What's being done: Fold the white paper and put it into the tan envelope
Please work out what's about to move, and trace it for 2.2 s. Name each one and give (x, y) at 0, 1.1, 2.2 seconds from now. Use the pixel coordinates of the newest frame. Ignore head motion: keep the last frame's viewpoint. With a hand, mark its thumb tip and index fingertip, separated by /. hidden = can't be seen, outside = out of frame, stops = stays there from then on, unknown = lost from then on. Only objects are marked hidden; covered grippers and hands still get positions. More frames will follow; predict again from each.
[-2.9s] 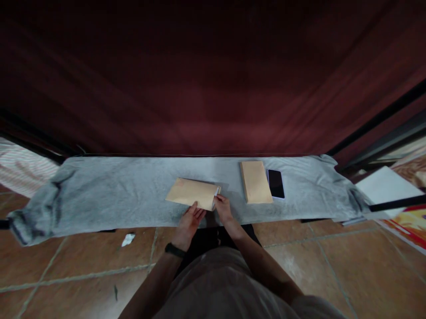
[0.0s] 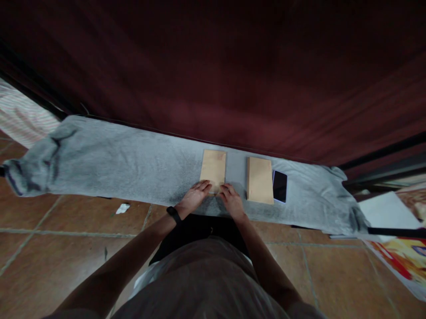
left hand: (208, 196)/(211, 188) (217, 175)/(219, 166) (216, 191)/(222, 181)

